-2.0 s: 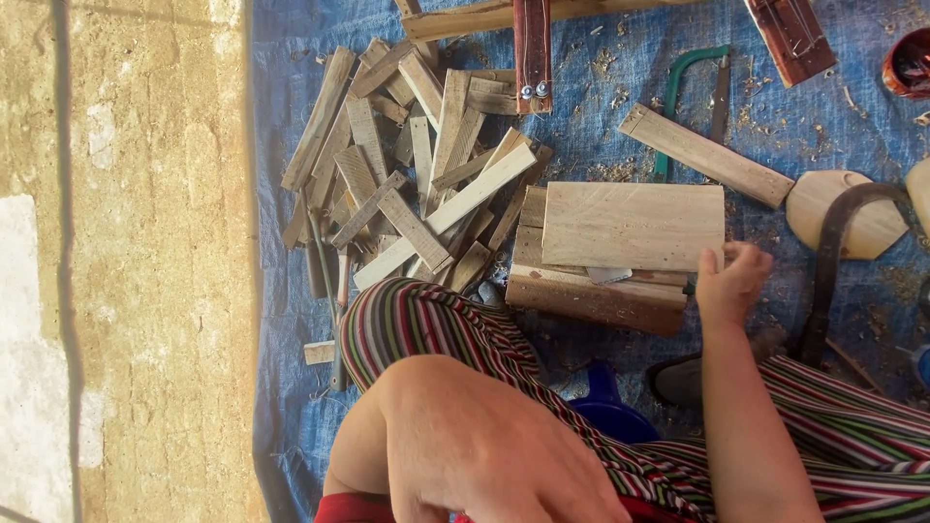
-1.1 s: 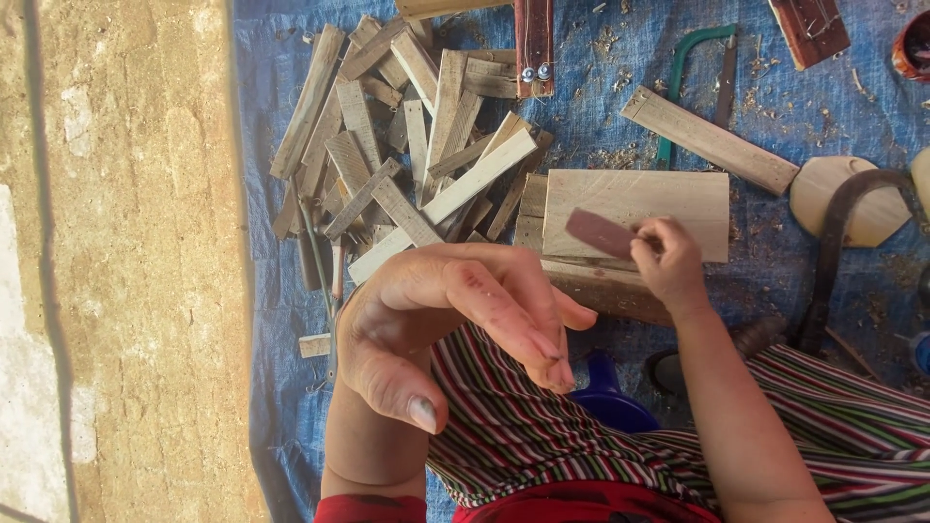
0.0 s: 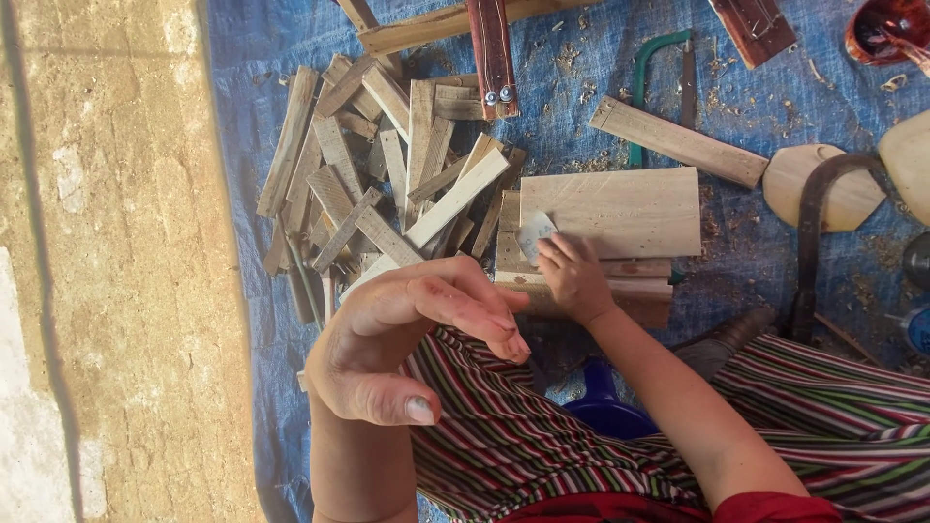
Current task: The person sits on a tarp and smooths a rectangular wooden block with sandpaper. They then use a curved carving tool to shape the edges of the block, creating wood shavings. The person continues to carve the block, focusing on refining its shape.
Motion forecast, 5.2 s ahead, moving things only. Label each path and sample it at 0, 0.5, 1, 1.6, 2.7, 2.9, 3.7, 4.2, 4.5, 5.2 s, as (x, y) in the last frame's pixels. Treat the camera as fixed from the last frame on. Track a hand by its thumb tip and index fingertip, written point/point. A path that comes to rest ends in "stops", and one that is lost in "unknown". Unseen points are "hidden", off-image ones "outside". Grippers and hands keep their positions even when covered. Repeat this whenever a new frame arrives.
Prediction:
rectangular wooden board: (610, 214) (610, 214) (625, 229) (629, 222) (629, 222) (629, 222) (629, 222) (632, 225) (623, 216) (645, 196)
piece of sandpaper: (539, 235) (580, 134) (607, 149) (609, 161) (624, 172) (599, 198) (776, 208) (784, 210) (787, 204) (820, 151)
left hand: (428, 419)/(504, 347) (464, 379)/(522, 307) (498, 349)/(535, 287) (502, 330)/(544, 274) (542, 289)/(573, 241) (542, 288)/(574, 241) (536, 299)/(568, 248) (544, 282)/(570, 237) (556, 272)/(578, 229) (587, 270)/(579, 234)
right hand: (546, 266)/(543, 253) (599, 144)/(597, 134) (609, 188)/(608, 178) (631, 212)/(623, 204) (631, 231)/(624, 210) (600, 263)/(591, 257) (736, 235)/(729, 208) (725, 204)/(729, 205) (712, 202)/(708, 207) (701, 165)/(712, 171)

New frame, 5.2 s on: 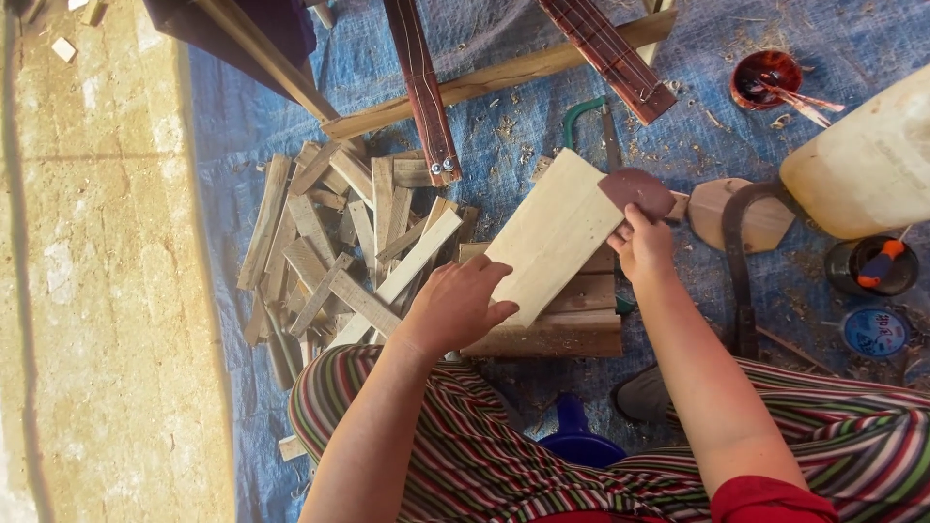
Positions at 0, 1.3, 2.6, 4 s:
rectangular wooden board: (552, 238) (547, 231) (518, 268) (533, 275)
piece of sandpaper: (636, 193) (514, 308) (560, 270) (561, 250)
left hand: (517, 306)/(509, 276) (498, 225)/(507, 234) (489, 232)/(490, 222) (559, 292)/(539, 246)
right hand: (624, 206)/(638, 210) (535, 316)/(528, 280) (546, 292)/(546, 263) (563, 265)/(558, 234)

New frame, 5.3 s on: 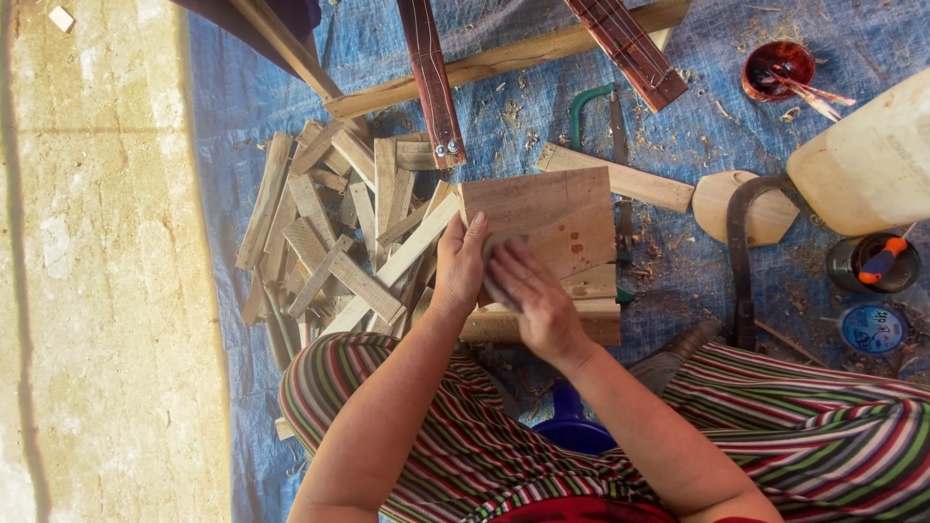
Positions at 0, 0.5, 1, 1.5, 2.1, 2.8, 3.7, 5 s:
rectangular wooden board: (538, 232) (520, 216) (510, 210) (527, 240) (537, 249) (513, 245) (530, 235) (548, 237)
piece of sandpaper: (501, 270) (502, 270) (547, 238) (570, 246) (523, 244) (533, 251) (645, 240) (525, 284)
left hand: (486, 215)/(487, 198) (456, 207)/(458, 195) (436, 210)/(437, 199) (480, 220)/(483, 206) (504, 235)/(504, 231) (467, 221)/(477, 226) (445, 203)/(454, 210) (481, 258)/(454, 184)
right hand: (528, 276)/(516, 248) (528, 282)/(514, 257) (564, 263)/(550, 240) (574, 259)/(566, 229) (546, 261)/(529, 231) (536, 270)/(527, 244) (643, 230)/(616, 231) (552, 291)/(536, 277)

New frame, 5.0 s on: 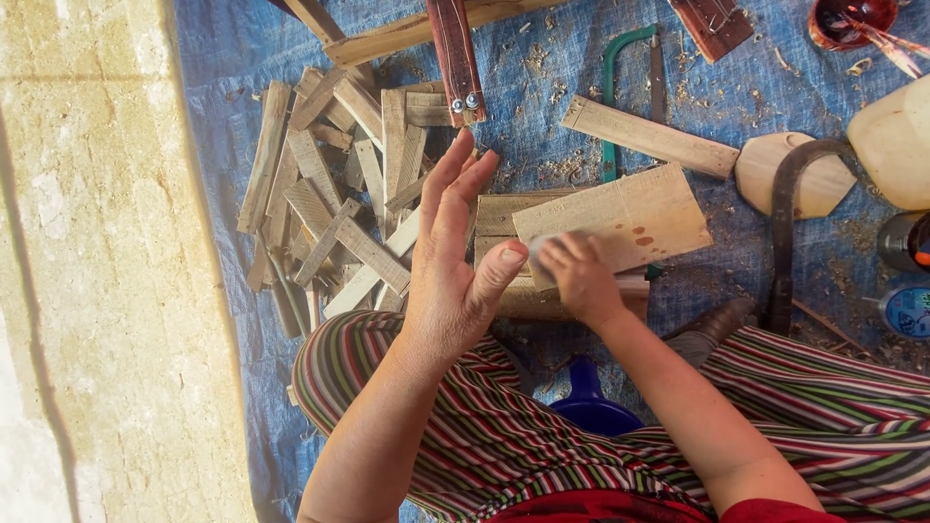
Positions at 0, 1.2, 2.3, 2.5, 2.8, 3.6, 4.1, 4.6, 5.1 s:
piece of sandpaper: (546, 254) (539, 221) (571, 237) (661, 203) (541, 232) (634, 199) (538, 255) (590, 227) (693, 200)
left hand: (525, 254)/(490, 155) (465, 261)/(459, 157) (478, 258)/(473, 159) (455, 264)/(452, 164) (468, 257)/(467, 159) (450, 267)/(458, 170) (476, 243)/(479, 162) (482, 246)/(473, 157) (468, 247)/(461, 165)
right hand: (575, 263)/(558, 248) (549, 232)/(531, 212) (579, 248)/(562, 230) (640, 228)/(643, 208) (558, 239)/(545, 233) (628, 221)/(614, 213) (550, 267)/(531, 248) (605, 245)/(591, 225) (680, 233)/(671, 207)

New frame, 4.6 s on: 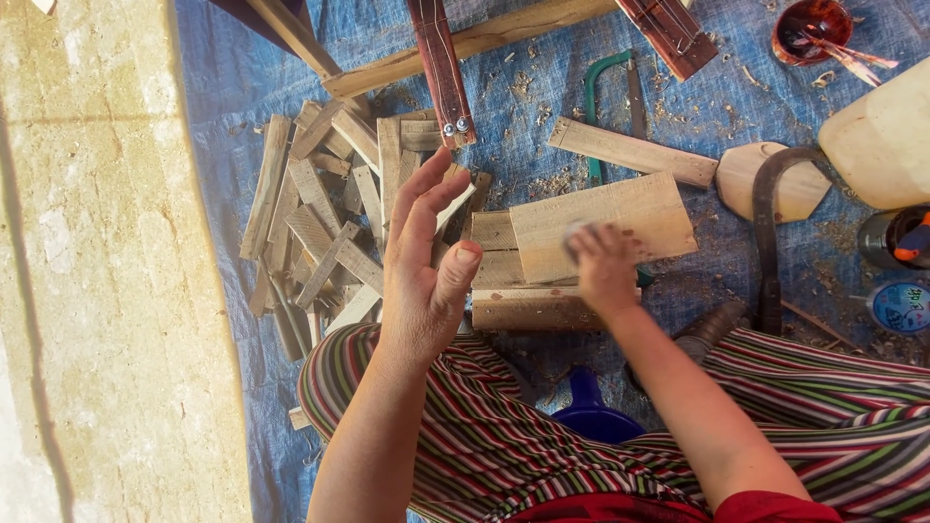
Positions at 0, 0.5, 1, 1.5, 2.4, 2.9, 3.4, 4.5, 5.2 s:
piece of sandpaper: (581, 240) (677, 210) (592, 224) (536, 248) (601, 213) (672, 214) (527, 329) hidden hidden
long pale wood slat: (360, 302) (360, 302) (360, 302) (360, 302) (360, 302) (360, 302) (360, 302) (360, 302) (400, 252)
left hand: (474, 247)/(463, 171) (461, 250)/(453, 178) (464, 245)/(451, 179) (463, 250)/(450, 182) (487, 246)/(473, 177) (491, 244)/(478, 177) (491, 254)/(477, 177) (357, 327)/(334, 316) (391, 281)/(374, 291)
right hand: (597, 256)/(583, 238) (669, 242)/(658, 217) (598, 248)/(579, 239) (558, 261)/(536, 250) (608, 235)/(598, 211) (667, 240)/(656, 214) (549, 334)/(519, 321) (593, 301)/(574, 275) (605, 308)/(595, 269)

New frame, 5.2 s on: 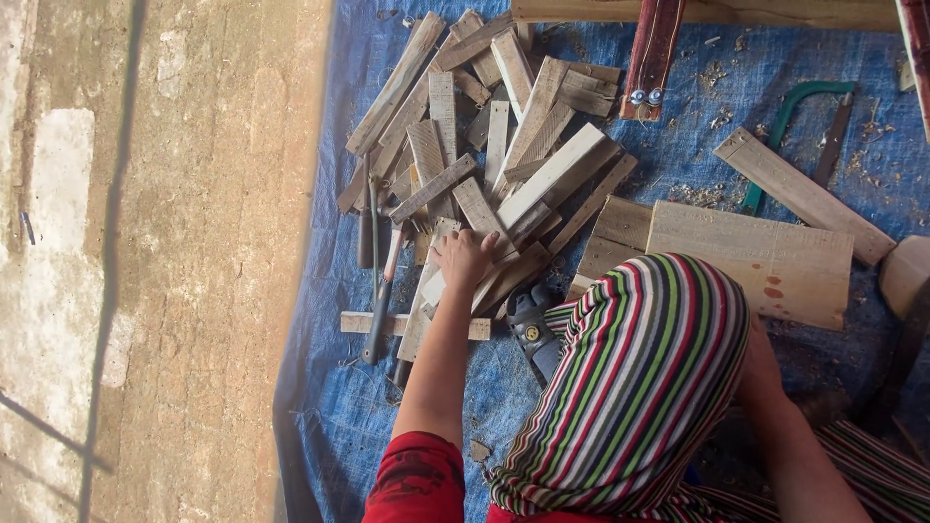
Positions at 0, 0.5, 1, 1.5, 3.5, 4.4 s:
rectangular wooden board: (750, 264) (750, 264) (750, 264) (743, 273) outside outside
curved dark carving blade: outside outside outside outside outside (919, 284)
long pale wood slat: (516, 208) (538, 187) stops
thin dark wood slat: (433, 187) (462, 193) (480, 214) (480, 214) hidden hidden
wide tan wood slat: (427, 153) (427, 153) (413, 159) (394, 181) (420, 199) (420, 199)
grey weathered wood slat: (443, 115) (443, 115) (441, 117) (439, 120) (709, 206) (718, 220)
left hand: (494, 233)/(469, 235) (461, 191)/(429, 193) (463, 186)/(467, 176) (451, 179)/(426, 153) (691, 188)/(699, 157) (716, 227)/(702, 191)
right hand: (704, 348)/(712, 304) (724, 363)/(736, 317) (759, 352)/(754, 319) (851, 322)/(907, 343) unknown

